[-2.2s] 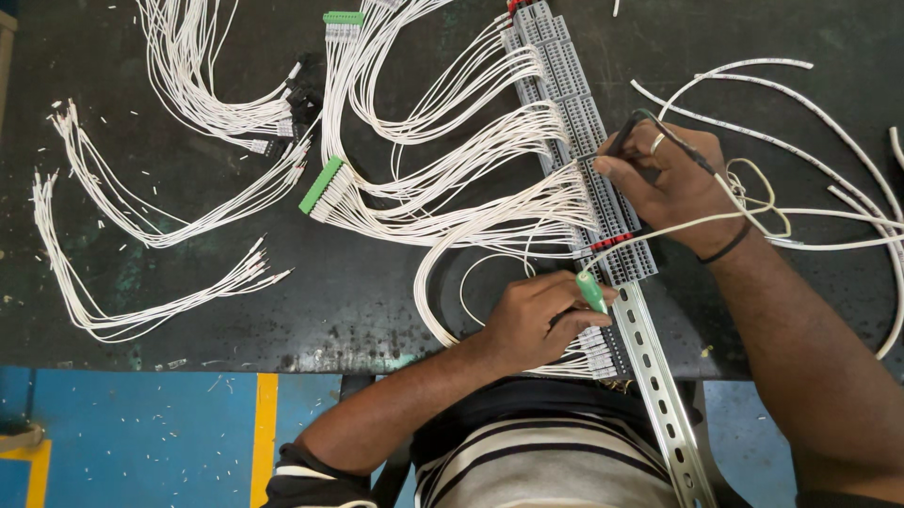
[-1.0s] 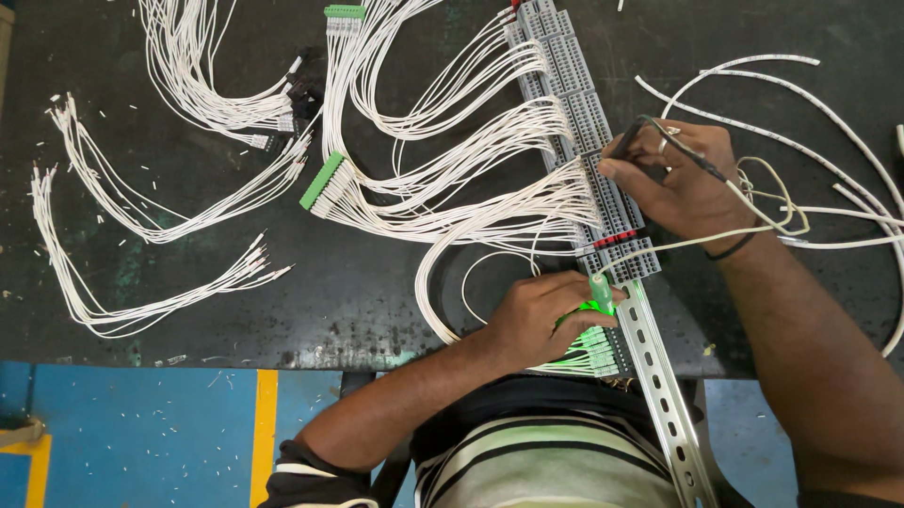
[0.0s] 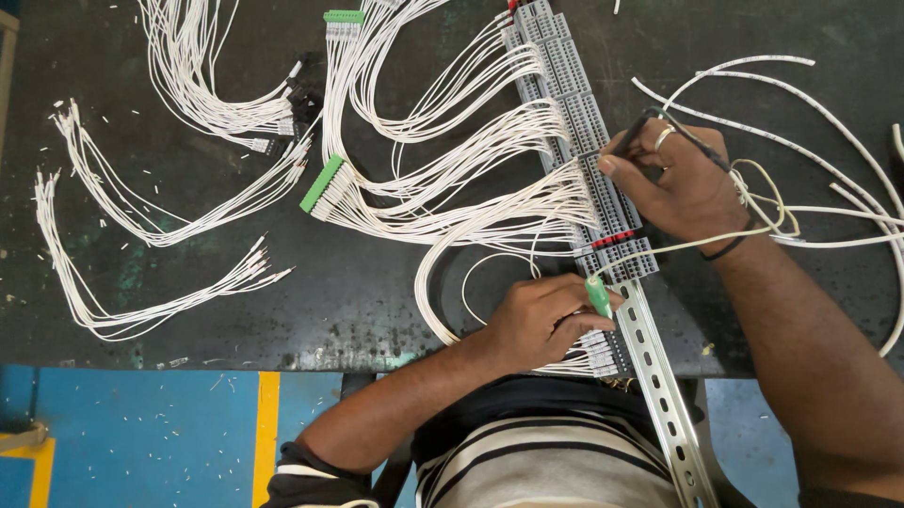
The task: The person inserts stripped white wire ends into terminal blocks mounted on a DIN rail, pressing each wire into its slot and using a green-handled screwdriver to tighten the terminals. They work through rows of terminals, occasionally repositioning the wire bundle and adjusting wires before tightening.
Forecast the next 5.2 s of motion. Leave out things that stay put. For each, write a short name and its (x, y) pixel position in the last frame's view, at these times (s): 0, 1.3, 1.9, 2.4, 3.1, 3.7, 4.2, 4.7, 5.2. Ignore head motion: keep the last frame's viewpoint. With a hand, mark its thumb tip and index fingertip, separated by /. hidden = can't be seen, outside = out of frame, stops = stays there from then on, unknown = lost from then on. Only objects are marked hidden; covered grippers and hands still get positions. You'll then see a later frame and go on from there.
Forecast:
green tester probe with light: (599, 296) (610, 306) stops
black tester probe with lead: (631, 134) (636, 144) (637, 152) (638, 152) (641, 157) (640, 154) (646, 150) (640, 160) (638, 161)
left hand: (606, 323)/(615, 305) (616, 333)/(623, 311) (619, 335)/(626, 313) (618, 333)/(625, 315) (623, 335)/(629, 310) (620, 340)/(629, 316) (621, 339)/(629, 316) (622, 341)/(629, 317) (617, 343)/(629, 323)
right hand: (604, 166)/(610, 153) (608, 175)/(614, 157) (610, 180)/(616, 160) (612, 184)/(617, 160) (614, 185)/(618, 160) (613, 183)/(619, 159) (614, 184)/(619, 161) (613, 188)/(619, 167) (613, 191)/(625, 173)

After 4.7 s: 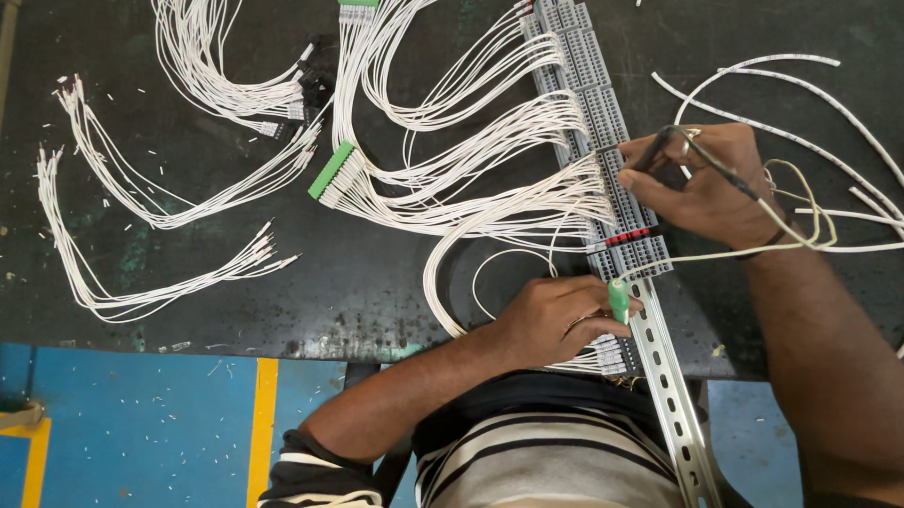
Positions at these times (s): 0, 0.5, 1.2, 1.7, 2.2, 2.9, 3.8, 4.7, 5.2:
black tester probe with lead: (651, 150) (649, 151) (649, 149) (652, 146) (650, 154) (650, 156) (650, 155) (648, 166) (640, 170)
left hand: (625, 334)/(633, 310) (620, 337)/(632, 317) (622, 341)/(633, 318) (623, 344)/(635, 320) (620, 344)/(630, 321) (621, 345)/(632, 321) (619, 345)/(634, 317) (618, 341)/(631, 319) (617, 351)/(631, 325)
right hand: (622, 178)/(629, 156) (622, 181)/(635, 163) (623, 180)/(635, 163) (621, 176)/(629, 152) (623, 182)/(632, 163) (619, 184)/(628, 156) (618, 182)/(630, 164) (621, 189)/(635, 170) (614, 191)/(632, 177)

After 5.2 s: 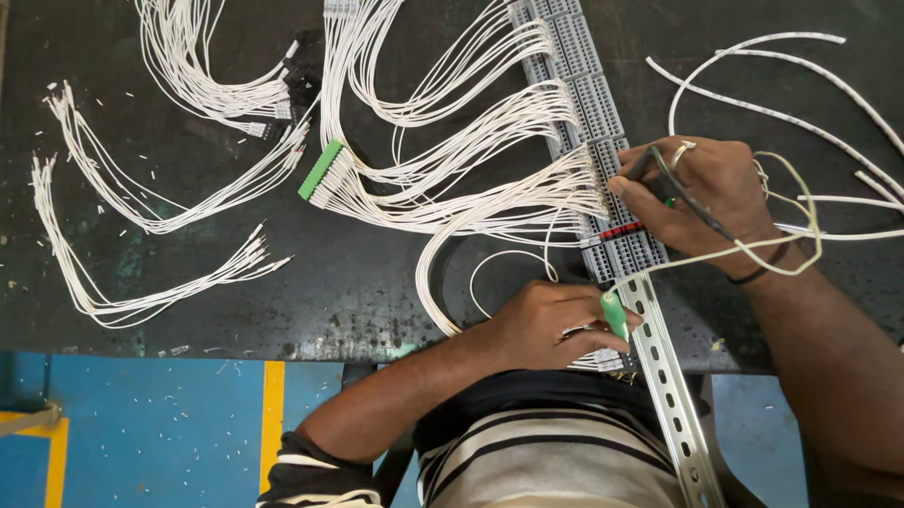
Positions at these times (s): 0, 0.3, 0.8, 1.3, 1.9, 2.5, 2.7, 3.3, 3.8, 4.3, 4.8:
black tester probe with lead: (640, 165) (642, 161) (661, 145) (644, 167) (644, 167) (661, 158) (648, 167) (645, 173) (656, 164) (647, 177) (646, 177)
left hand: (619, 350)/(633, 323) (619, 348)/(635, 323) (620, 347)/(636, 321) (619, 347)/(633, 324) (622, 355)/(637, 332) (618, 354)/(633, 330) (620, 353)/(620, 334) (622, 362)/(638, 338) stops
right hand: (614, 187)/(632, 173) (616, 186)/(632, 167) (625, 176)/(632, 162) (614, 190)/(633, 171) (617, 193)/(643, 184) (621, 184)/(631, 166) (618, 194)/(634, 176) (618, 197)/(638, 175) (621, 190)/(633, 168) (620, 198)/(665, 152) (617, 202)/(642, 191)

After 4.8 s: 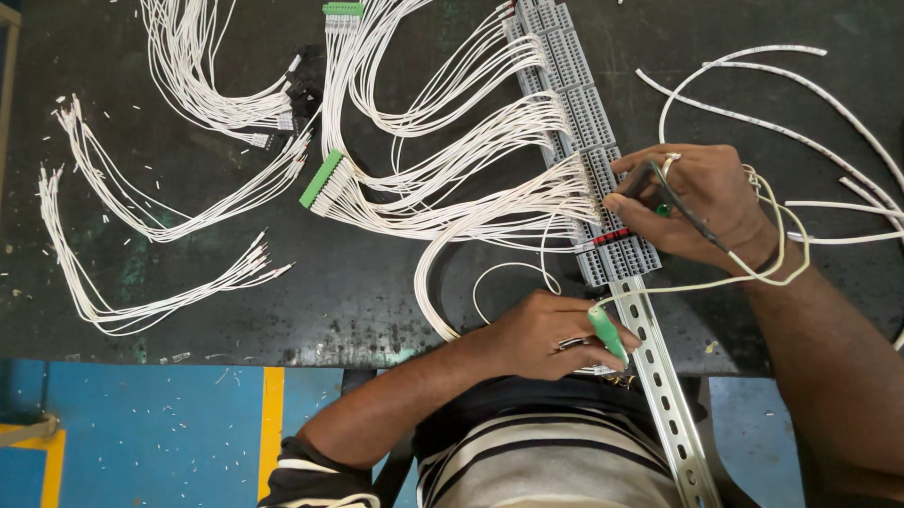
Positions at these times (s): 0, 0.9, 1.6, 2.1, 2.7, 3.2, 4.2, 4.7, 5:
green tester probe with light: (606, 332) (613, 329) (612, 339) (614, 338) (611, 336) (544, 256) outside (691, 12) (691, 12)
black tester probe with lead: (636, 179) (637, 183) (639, 179) (639, 183) (649, 190) (684, 184) outside (748, 29) (809, 41)
black connector with white wire bundle: (609, 367) (609, 364) (609, 366) (606, 364) (608, 366) (606, 333) (595, 361) outside (354, 63)
left hand: (614, 369)/(631, 345) (615, 368)/(633, 342) (615, 373)/(633, 350) (613, 371)/(634, 350) (615, 371)/(635, 349) (566, 309)/(576, 294) (558, 376)/(589, 339) (37, 169)/(41, 124) (363, 93)/(329, 64)
right hand: (608, 204)/(632, 193) (609, 210)/(617, 177) (606, 205)/(627, 178) (611, 212)/(627, 201) (611, 222)/(638, 201) (626, 214)/(628, 198) outside (727, 49)/(765, 17) (788, 64)/(793, 52)

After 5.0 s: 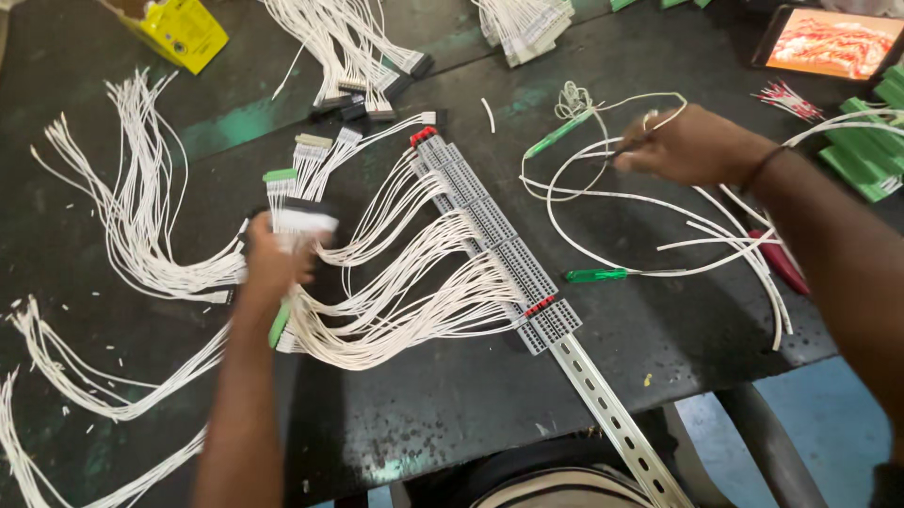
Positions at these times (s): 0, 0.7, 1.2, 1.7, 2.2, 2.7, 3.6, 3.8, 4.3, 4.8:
black tester probe with lead: (633, 143) (566, 156) stops
black connector with white wire bundle: (299, 220) (343, 198) stops
green-handled screwdriver: (602, 275) (705, 252) (755, 105) (679, 103) (688, 73) (566, 265) (569, 266) (569, 263) (632, 186) (594, 238)
bunch of short red-tipped jumper wires: (791, 102) (791, 102) (776, 87) (701, 90) (665, 114) stops
left hand: (311, 242)/(278, 224) (320, 250)/(311, 243) (321, 258)/(316, 254) (332, 256)/(327, 251) (330, 256)/(324, 250) (492, 275)/(494, 248) (522, 267)/(523, 257) (523, 266)/(522, 255) (523, 262)/(512, 249) (515, 258)/(506, 234)
right hand: (622, 163)/(625, 152) (677, 258)/(675, 242) (755, 81)/(766, 86) (686, 73)/(696, 82) (647, 71)/(690, 79) (528, 275)/(528, 263) (533, 277)/(534, 260) (532, 276)/(537, 262) (650, 155)/(623, 159) (587, 235)/(605, 192)

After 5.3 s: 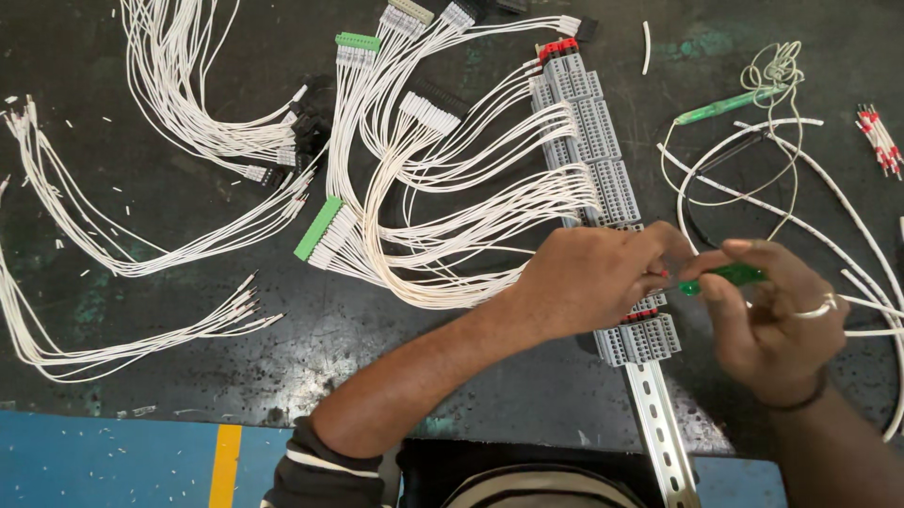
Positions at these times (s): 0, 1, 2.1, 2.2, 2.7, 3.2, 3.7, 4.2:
green-handled screwdriver: (718, 278) (817, 227) (750, 313) (718, 308) (720, 294) (705, 314) (747, 300) (774, 291)
left hand: (671, 283)/(677, 246) (641, 331)/(652, 335) (645, 296)/(653, 301) (645, 298)/(653, 302) (646, 294)/(654, 296) (679, 306)/(654, 298) (574, 351)/(600, 341) (361, 365)/(360, 354)
right hand: (712, 275)/(735, 244) (833, 238)/(886, 193) (759, 304)/(782, 277) (725, 297)/(746, 275) (707, 294)/(730, 254) (683, 324)/(711, 301) (834, 319)/(844, 309) (737, 362)/(758, 349)

